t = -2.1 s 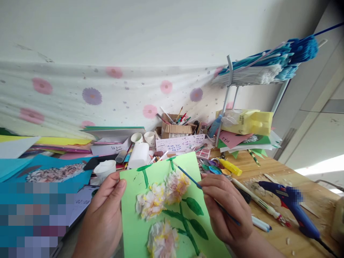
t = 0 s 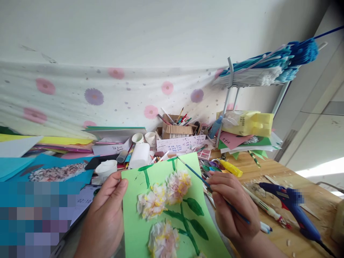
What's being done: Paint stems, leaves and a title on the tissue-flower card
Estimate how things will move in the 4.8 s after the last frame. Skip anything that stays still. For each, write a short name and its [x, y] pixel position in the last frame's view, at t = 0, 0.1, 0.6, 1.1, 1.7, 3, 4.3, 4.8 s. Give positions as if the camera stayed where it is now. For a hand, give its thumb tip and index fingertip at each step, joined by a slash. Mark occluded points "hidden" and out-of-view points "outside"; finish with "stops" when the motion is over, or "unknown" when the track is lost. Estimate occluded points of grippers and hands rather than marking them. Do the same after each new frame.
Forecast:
thin blue paintbrush: [213, 191] [211, 193] [207, 197] [211, 191] [210, 189] [218, 192] [221, 195] [219, 157]
left hand: [134, 174]/[127, 172] [133, 175]/[129, 172] [133, 175]/[130, 171] [137, 176]/[128, 171] [139, 177]/[127, 173] [140, 180]/[127, 173] [138, 178]/[130, 174] unknown
right hand: [215, 190]/[209, 194] [213, 193]/[207, 197] [207, 198]/[198, 201] [214, 192]/[207, 195] [214, 191]/[207, 195] [221, 191]/[215, 199] [222, 193]/[216, 203] [212, 161]/[205, 156]

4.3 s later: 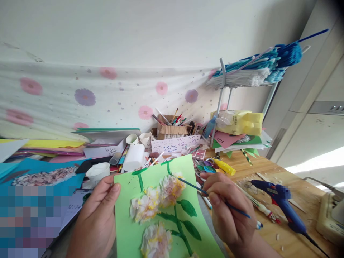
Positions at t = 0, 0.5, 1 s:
thin blue paintbrush: [212, 196] [212, 157] [203, 162]
right hand: [213, 193]/[207, 203] [205, 161]/[198, 156] [190, 168]/[190, 162]

